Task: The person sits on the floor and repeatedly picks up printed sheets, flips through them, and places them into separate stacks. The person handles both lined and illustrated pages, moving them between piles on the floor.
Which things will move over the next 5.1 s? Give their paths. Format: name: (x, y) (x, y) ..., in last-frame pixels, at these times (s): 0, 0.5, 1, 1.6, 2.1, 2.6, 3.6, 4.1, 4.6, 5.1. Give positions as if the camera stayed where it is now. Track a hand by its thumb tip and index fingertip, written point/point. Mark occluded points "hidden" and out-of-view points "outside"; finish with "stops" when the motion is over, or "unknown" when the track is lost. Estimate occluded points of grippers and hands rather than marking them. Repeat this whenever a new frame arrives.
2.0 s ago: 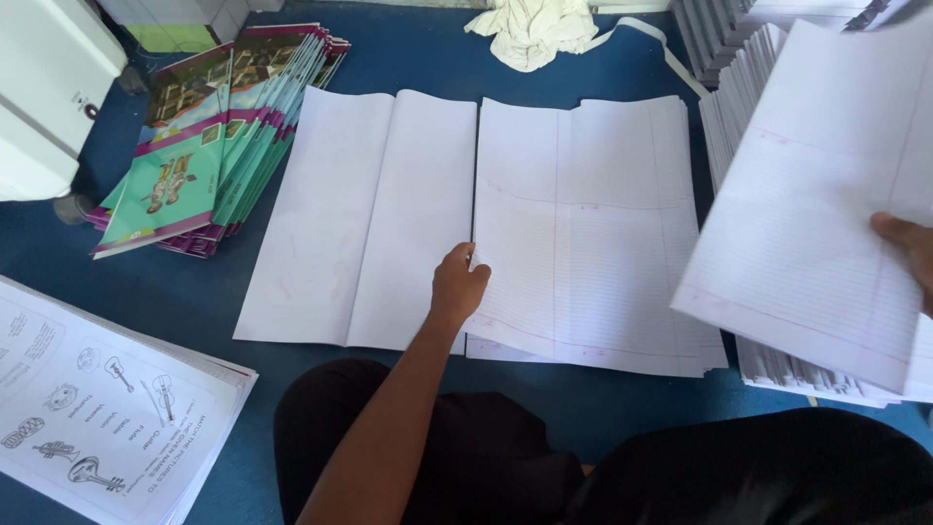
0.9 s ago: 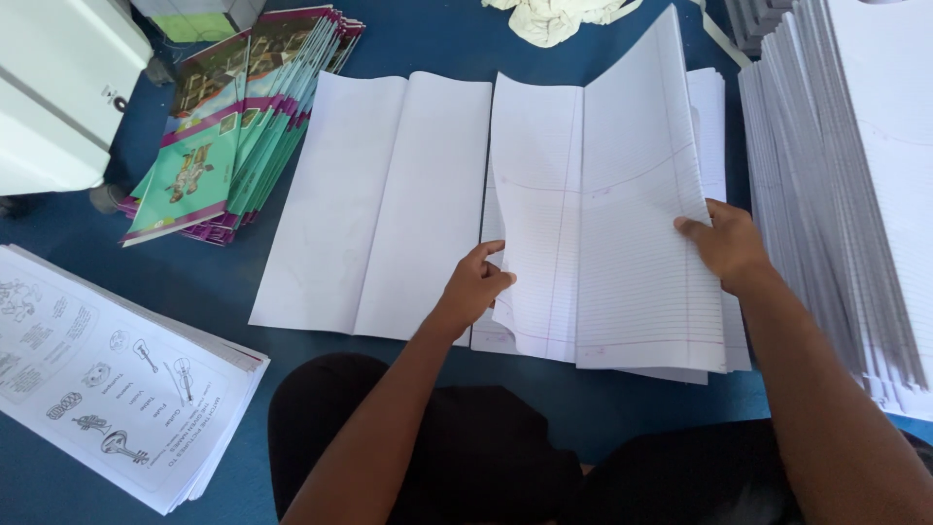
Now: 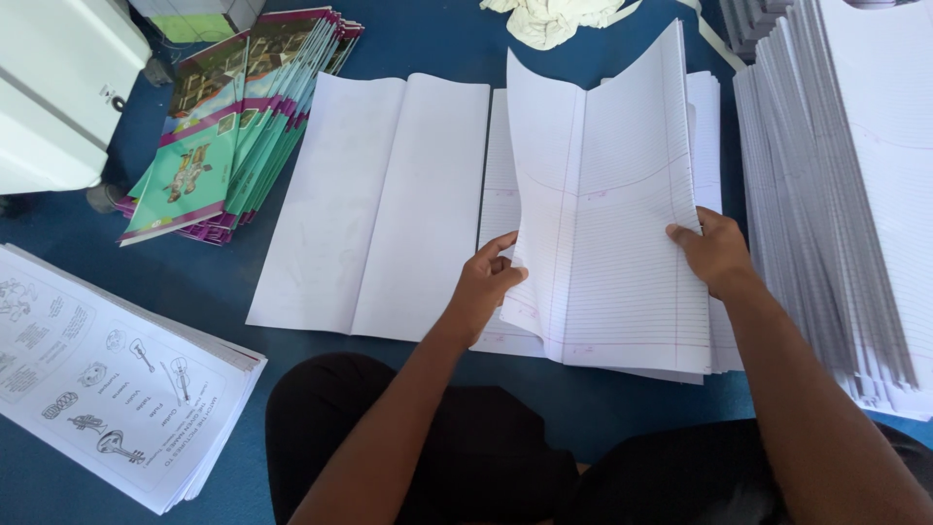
folded bundle of lined pages: (636, 216) (644, 220) (681, 312) hidden hidden hidden hidden hidden hidden hidden
large lined sheet: (554, 219) (578, 216) (635, 207) (630, 222) (639, 224) (639, 224) (648, 225) (640, 227) (633, 229) (638, 219)
left hand: (525, 272)/(522, 238) (586, 278)/(581, 240) (677, 307)/(676, 279) (541, 262)/(535, 268) (586, 275)/(582, 274) (558, 275)/(555, 267) (586, 286)/(579, 284) (571, 280)/(572, 287) (587, 293)/(577, 291) (585, 281)/(584, 286)
right hand: (672, 228)/(676, 225) (676, 234)/(680, 229) (677, 242)/(681, 230) (676, 244)/(682, 238) (677, 231)/(686, 248) (674, 250)/(684, 246) (682, 239)/(687, 246) (680, 244)/(686, 252) (672, 241)/(682, 250) (675, 227)/(687, 245)

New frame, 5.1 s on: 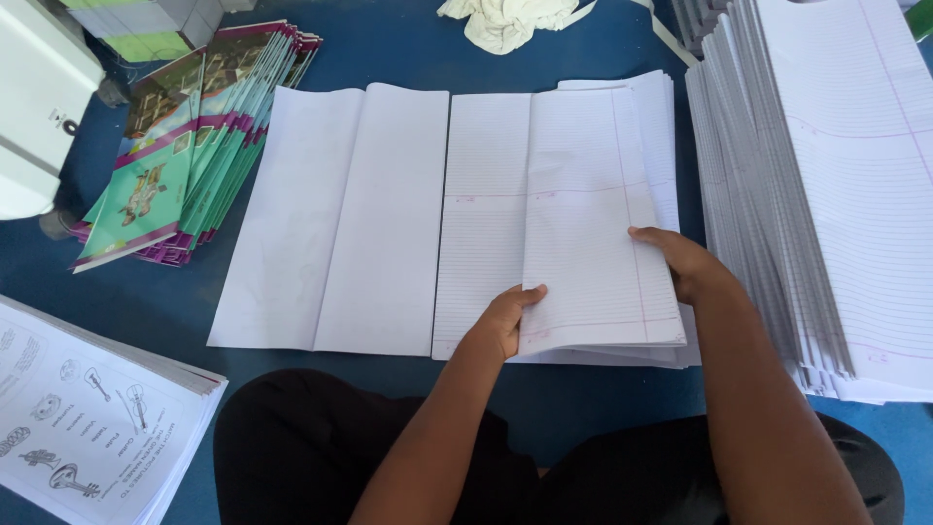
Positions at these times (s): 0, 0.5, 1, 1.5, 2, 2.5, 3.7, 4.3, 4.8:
large lined sheet: (595, 222) (595, 228) (592, 227) (596, 230) (593, 233) (592, 232) (590, 232) (591, 233) (577, 231)
left hand: (545, 286)/(548, 290) (547, 293)/(541, 292) (503, 285)/(505, 288) (355, 253)/(356, 257) (260, 286)/(263, 288) (262, 313)/(228, 310) (260, 306)/(253, 303) (242, 266)/(248, 269) (268, 254)/(264, 260)
right hand: (629, 229)/(646, 245) (619, 259)/(642, 266) (621, 266)/(643, 262) (621, 271)/(643, 269) (615, 273)/(639, 270) (616, 273)/(636, 270) (614, 274)/(636, 270) (614, 274)/(636, 269) (605, 265)/(625, 260)

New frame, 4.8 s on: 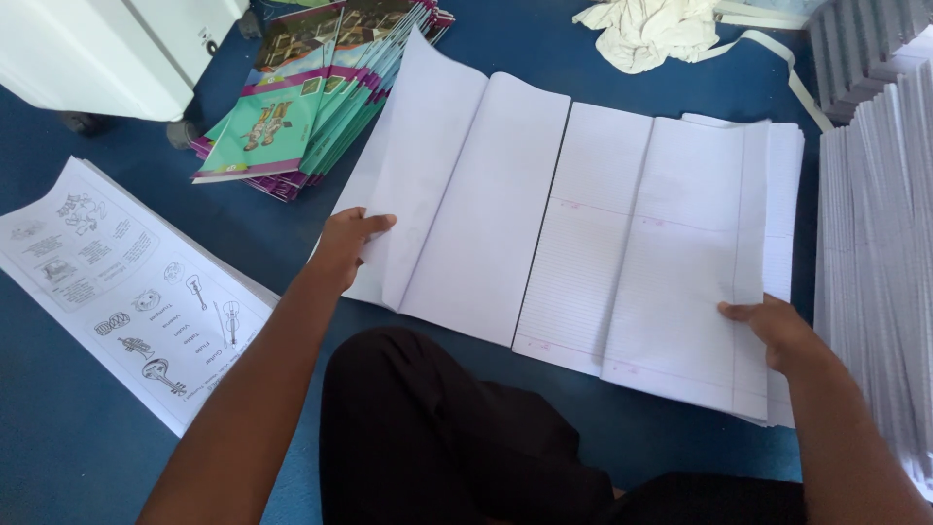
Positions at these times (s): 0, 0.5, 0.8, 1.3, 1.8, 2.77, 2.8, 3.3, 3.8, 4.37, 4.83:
large lined sheet: (691, 265) (612, 219) (535, 199) (509, 292) (505, 297) hidden hidden hidden hidden hidden hidden
illustrated sheet with instrument drawings: (449, 194) (442, 192) (435, 184) (479, 174) (485, 183) (503, 174) (507, 173) (569, 170) (604, 166) (627, 181) (625, 231)
left hand: (392, 220)/(382, 226) (404, 216)/(388, 225) (426, 222)/(417, 228) (478, 250)/(470, 257) (477, 241)/(464, 262) (428, 194)/(441, 192) (431, 192)/(443, 190) (487, 187)/(502, 186) (526, 190)/(537, 191) (570, 221)/(580, 223) (583, 257)/(583, 260)
right hand: (719, 306)/(735, 305) (629, 258)/(637, 252) (555, 241)/(561, 233) (510, 241)/(514, 233) (507, 232)/(505, 225) (535, 194)/(528, 192) (538, 192)/(531, 190) (608, 187)/(593, 192) (647, 195)/(633, 199) (674, 226)/(661, 221) (675, 261)/(670, 255)

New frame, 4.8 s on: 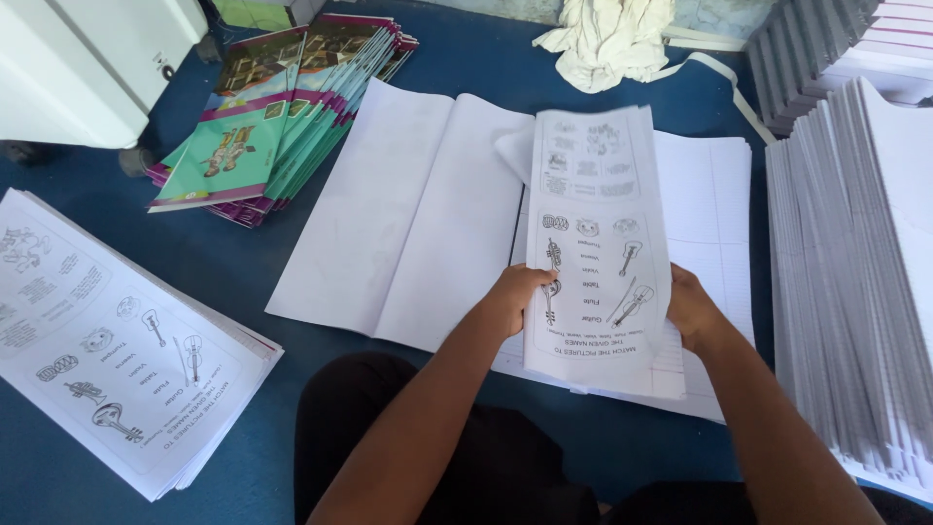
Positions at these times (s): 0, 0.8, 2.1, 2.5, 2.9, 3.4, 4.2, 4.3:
illustrated sheet with instrument drawings: (595, 245) (655, 195) (592, 256) (595, 266) (601, 257) (622, 172) (711, 130) (704, 126)
left hand: (555, 271)/(556, 275) (598, 233)/(601, 232) (553, 280)/(558, 286) (558, 301)/(555, 303) (539, 256)/(550, 262) (572, 163)/(571, 158) (631, 163)/(630, 157) (630, 168)/(622, 153)
right hand: (642, 273)/(638, 267) (689, 248)/(681, 242) (670, 268)/(648, 288) (632, 295)/(632, 296) (642, 286)/(647, 274) (664, 264)/(665, 247) (704, 249)/(707, 228) (718, 243)/(723, 218)

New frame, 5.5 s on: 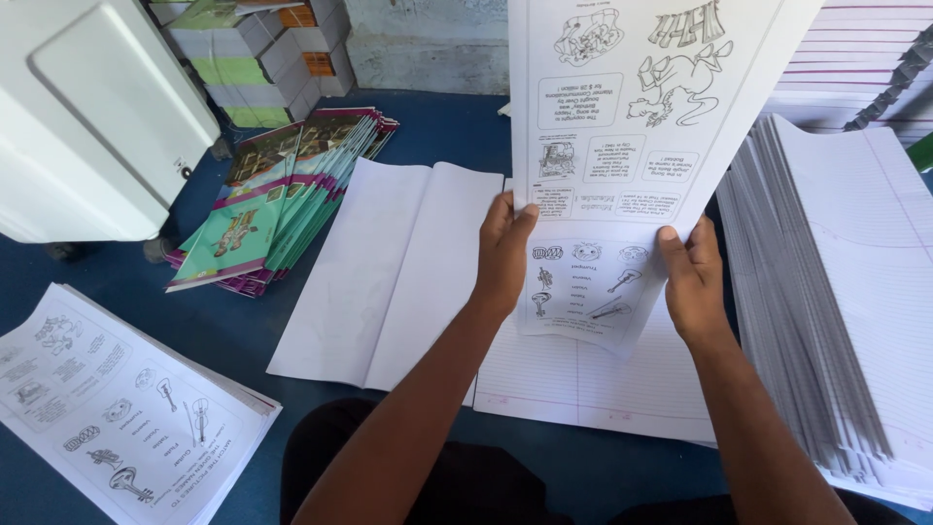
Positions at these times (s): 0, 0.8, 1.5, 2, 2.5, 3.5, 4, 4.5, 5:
illustrated sheet with instrument drawings: (620, 175) (609, 170) (602, 167) (594, 177) (528, 196) (299, 298) (179, 362) (73, 406) (94, 414)
left hand: (532, 204)/(538, 194) (533, 234)/(541, 233) (536, 251)/(538, 237) (531, 258)/(540, 253) (481, 231)/(491, 225) (237, 308)/(251, 301) (109, 390)/(126, 375) (16, 448)/(26, 432) (53, 450)/(61, 440)
right hand: (665, 233)/(665, 217) (633, 257)/(639, 236) (619, 266)/(626, 240) (610, 291)/(609, 283) (586, 277)/(578, 268) (358, 301)/(360, 296) (245, 346)/(244, 343) (159, 401)/(161, 387) (198, 411)/(199, 388)

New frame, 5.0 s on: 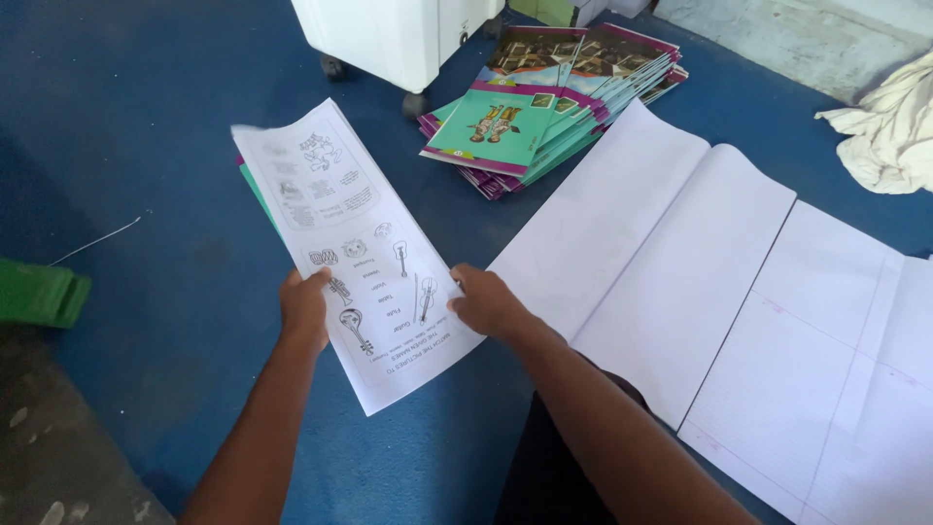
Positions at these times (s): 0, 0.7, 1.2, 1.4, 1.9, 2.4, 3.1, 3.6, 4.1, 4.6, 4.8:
left hand: (326, 269)/(329, 260) (333, 264)/(326, 260) (332, 283)/(292, 260) (328, 284)/(286, 259) (457, 383)/(441, 296) (457, 372)/(436, 294) (533, 283)/(533, 261) (758, 331)/(763, 309) (775, 401)/(754, 393) (755, 405)/(720, 401) (764, 403)/(728, 397)
right hand: (451, 302)/(454, 278) (460, 301)/(451, 272) (457, 300)/(453, 269) (456, 301)/(461, 274) (468, 285)/(487, 275) (471, 289)/(491, 273) (590, 272)/(597, 229) (822, 339)/(852, 307) (871, 475)/(888, 441) (793, 508)/(818, 468) (794, 521)/(821, 467)

